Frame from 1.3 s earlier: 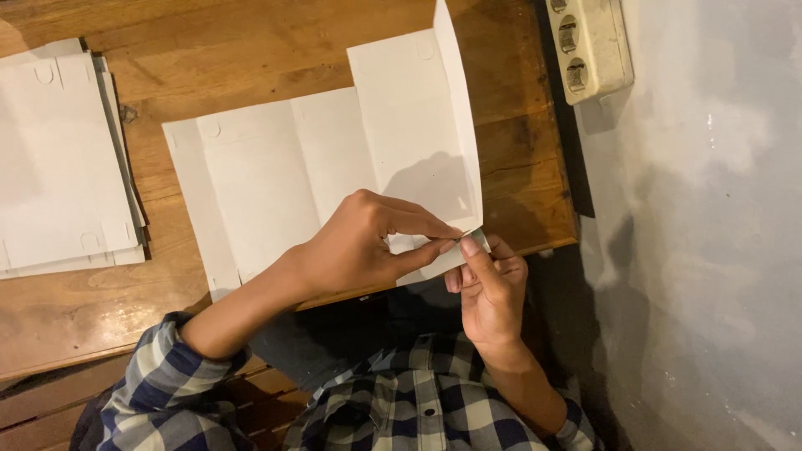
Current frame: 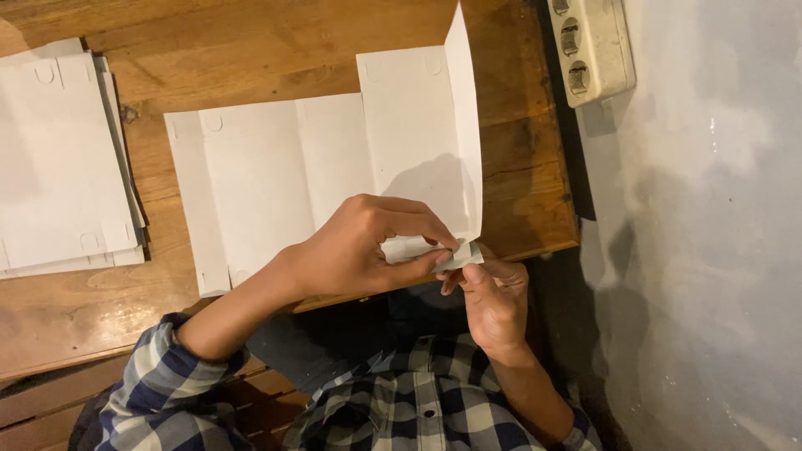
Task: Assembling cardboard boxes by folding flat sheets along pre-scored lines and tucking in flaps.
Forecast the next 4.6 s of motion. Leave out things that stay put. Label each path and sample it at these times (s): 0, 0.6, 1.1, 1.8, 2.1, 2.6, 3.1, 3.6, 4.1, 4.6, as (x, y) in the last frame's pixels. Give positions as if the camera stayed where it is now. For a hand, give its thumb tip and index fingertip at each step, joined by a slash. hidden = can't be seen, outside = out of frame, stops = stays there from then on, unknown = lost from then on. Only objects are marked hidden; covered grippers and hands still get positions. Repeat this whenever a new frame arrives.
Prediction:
white cardboard box blank: (341, 173) (339, 174) (337, 174) (333, 176) stops
left hand: (442, 256)/(457, 251) (433, 260)/(456, 254) (448, 259)/(456, 249) (438, 271)/(458, 257) (441, 268)/(455, 249) (444, 264)/(448, 255) (447, 257)/(450, 255) (447, 254)/(449, 254) (433, 249)/(440, 230) (415, 269)/(429, 263)
right hand: (468, 267)/(460, 272) (455, 279)/(447, 273) (452, 276)/(442, 276) (442, 283)/(435, 283) (443, 276)/(436, 276) (445, 273)/(443, 275) (450, 268)/(449, 252) (455, 267)/(448, 265) (451, 266)/(441, 270) (445, 274)/(451, 268)

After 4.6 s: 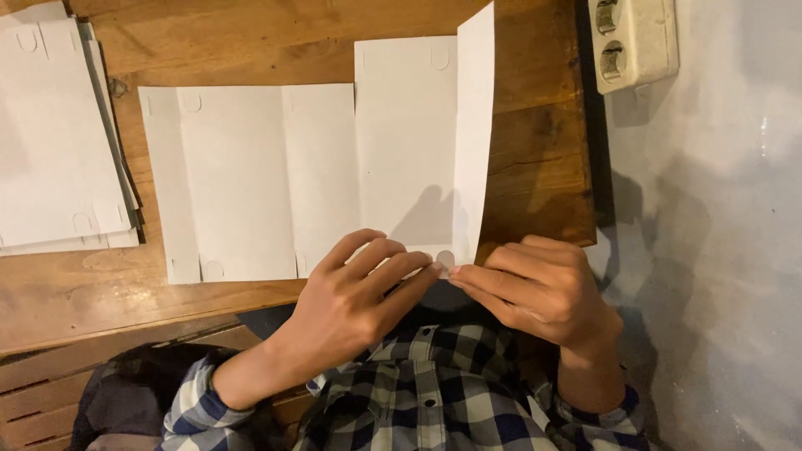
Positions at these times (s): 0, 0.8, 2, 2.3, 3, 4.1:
white cardboard box blank: (328, 168) (327, 175) (318, 186) (307, 187) (309, 206) (356, 166)
left hand: (419, 270)/(435, 266) (428, 271)/(430, 276) (388, 289)/(391, 284) (396, 295)/(394, 291) (350, 311)/(259, 303) (273, 230)/(250, 169)
right hand: (452, 277)/(459, 271) (453, 268)/(465, 275) (447, 270)/(456, 282) (420, 277)/(432, 288) (477, 78)/(460, 52) (379, 348)/(392, 248)

